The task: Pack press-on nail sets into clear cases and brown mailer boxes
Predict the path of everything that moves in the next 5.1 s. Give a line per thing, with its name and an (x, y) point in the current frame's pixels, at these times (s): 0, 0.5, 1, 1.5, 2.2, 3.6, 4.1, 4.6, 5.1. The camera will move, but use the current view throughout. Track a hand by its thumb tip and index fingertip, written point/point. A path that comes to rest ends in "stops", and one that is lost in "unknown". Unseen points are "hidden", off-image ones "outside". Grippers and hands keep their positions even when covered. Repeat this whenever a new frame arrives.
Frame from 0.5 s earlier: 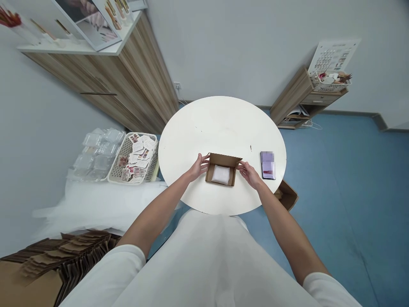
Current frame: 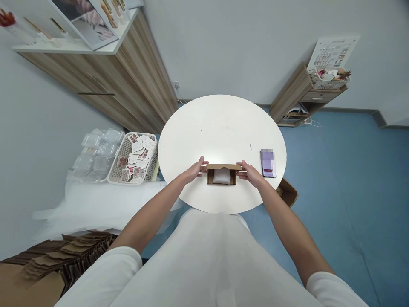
left hand: (203, 158)/(210, 164) (213, 176)/(212, 169) (210, 174)/(205, 171) (211, 180)/(201, 171) (209, 191)/(209, 174) (209, 175)/(209, 166) (207, 168)/(208, 166) (207, 176)/(207, 170) (208, 184)/(208, 174)
right hand: (242, 161)/(236, 164) (236, 173)/(235, 169) (238, 175)/(235, 177) (234, 179)/(239, 178) (230, 192)/(234, 178) (236, 167)/(239, 177) (238, 169)/(234, 171) (235, 177)/(234, 173) (233, 186)/(236, 180)

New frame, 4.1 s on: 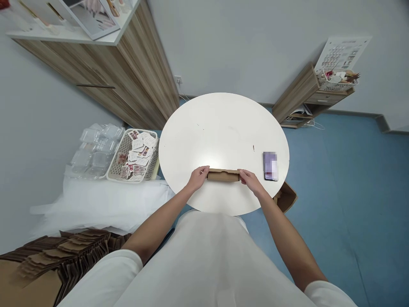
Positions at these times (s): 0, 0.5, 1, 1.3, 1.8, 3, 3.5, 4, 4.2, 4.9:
brown cardboard mailer box: (224, 176) (222, 178) (226, 179) (227, 186) (225, 193) (286, 193) (286, 193) (286, 193) (286, 193) hidden
left hand: (209, 169)/(210, 167) (208, 177)/(208, 171) (209, 185)/(209, 175) (213, 190)/(208, 180) (216, 194)/(210, 181) (305, 216)/(295, 206) (245, 196)/(242, 192) (232, 194)/(230, 190) (229, 194)/(226, 189) (148, 204)/(147, 197)
right hand: (240, 171)/(236, 173) (236, 180)/(236, 175) (235, 188)/(237, 182) (232, 194)/(238, 188) (229, 199)/(237, 192) (326, 224)/(329, 222) (270, 180)/(272, 173) (263, 176)/(266, 169) (249, 180)/(248, 173) (173, 188)/(171, 185)

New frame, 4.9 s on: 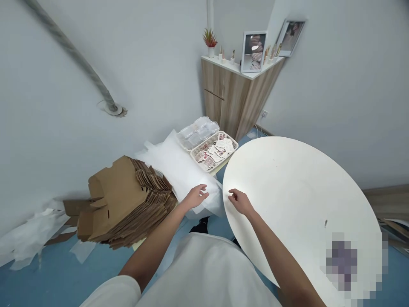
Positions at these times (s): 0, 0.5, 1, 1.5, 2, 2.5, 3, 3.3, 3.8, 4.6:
card of red press-on nails: hidden hidden hidden hidden (210, 159) (208, 159) (226, 169) (254, 196) (285, 228) (264, 212)
left hand: (209, 193)/(208, 187) (211, 158)/(213, 162) (210, 153)/(215, 156) (211, 153)/(214, 156) (207, 150)/(212, 156) (203, 150)/(206, 155) (221, 164)/(223, 163) (247, 193)/(247, 191) (275, 226)/(271, 226) (256, 208)/(256, 201)
right hand: (232, 196)/(229, 192) (211, 177)/(216, 168) (210, 169)/(215, 162) (211, 166)/(213, 162) (211, 165)/(213, 163) (215, 168)/(212, 163) (232, 171)/(230, 170) (264, 198)/(258, 201) (300, 230)/(292, 235) (261, 222)/(272, 205)

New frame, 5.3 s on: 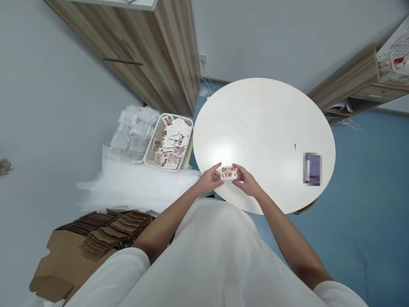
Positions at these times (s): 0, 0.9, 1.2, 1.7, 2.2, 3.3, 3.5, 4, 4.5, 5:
card of red press-on nails: (228, 173) (217, 172) (222, 168) (222, 171) (217, 166) (207, 151) stops
left hand: (224, 181)/(222, 163) (217, 176)/(217, 170) (216, 172)/(217, 172) (217, 177)/(217, 172) (214, 174)/(216, 168) (204, 164)/(204, 155) (204, 164)/(204, 155) (204, 164)/(204, 155) (205, 181)/(204, 173) (186, 215)/(186, 206)
right hand: (234, 182)/(232, 165) (221, 174)/(217, 169) (230, 173)/(225, 174) (228, 179)/(225, 175) (220, 174)/(222, 165) (208, 165)/(209, 156) (208, 166)/(209, 156) (210, 167)/(211, 156) (226, 177)/(223, 168) (209, 188)/(205, 185)

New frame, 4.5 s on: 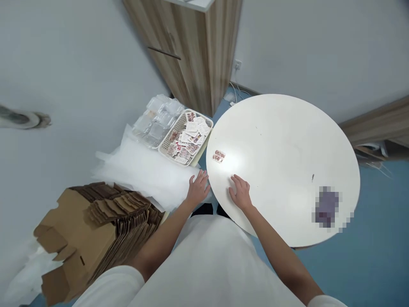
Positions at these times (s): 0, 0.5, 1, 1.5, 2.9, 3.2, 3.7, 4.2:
clear hinged plastic case: hidden hidden hidden hidden (186, 179) (224, 216) (283, 229) (285, 220)
left hand: (210, 185)/(211, 177) (184, 213)/(186, 204) (155, 196)/(156, 176) (138, 115)/(146, 116) (178, 182)/(179, 169) (219, 213)/(218, 200) (278, 228)/(277, 215) (286, 216)/(285, 200)
right hand: (232, 188)/(231, 177) (213, 193)/(209, 189) (170, 176)/(167, 172) (164, 118)/(166, 111) (193, 189)/(198, 182) (233, 229)/(238, 218) (296, 238)/(291, 226) (294, 223)/(293, 212)

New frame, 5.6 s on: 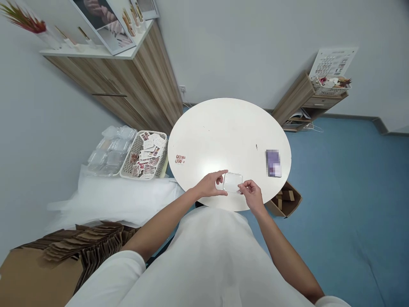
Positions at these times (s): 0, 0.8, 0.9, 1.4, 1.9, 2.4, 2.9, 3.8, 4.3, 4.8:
left hand: (227, 197)/(230, 171) (226, 196)/(226, 173) (227, 196)/(226, 171) (229, 196)/(227, 170) (228, 195)/(227, 170) (229, 195)/(227, 171) (223, 184)/(224, 177) (221, 194)/(219, 188) (222, 191)/(220, 187) (223, 195)/(218, 188)
right hand: (240, 185)/(243, 187) (236, 197)/(235, 180) (235, 194)/(235, 180) (236, 195)/(237, 181) (236, 194)/(237, 181) (238, 192)/(239, 180) (242, 180)/(240, 175) (236, 194)/(233, 188) (236, 189)/(230, 190) (235, 190)/(232, 191)

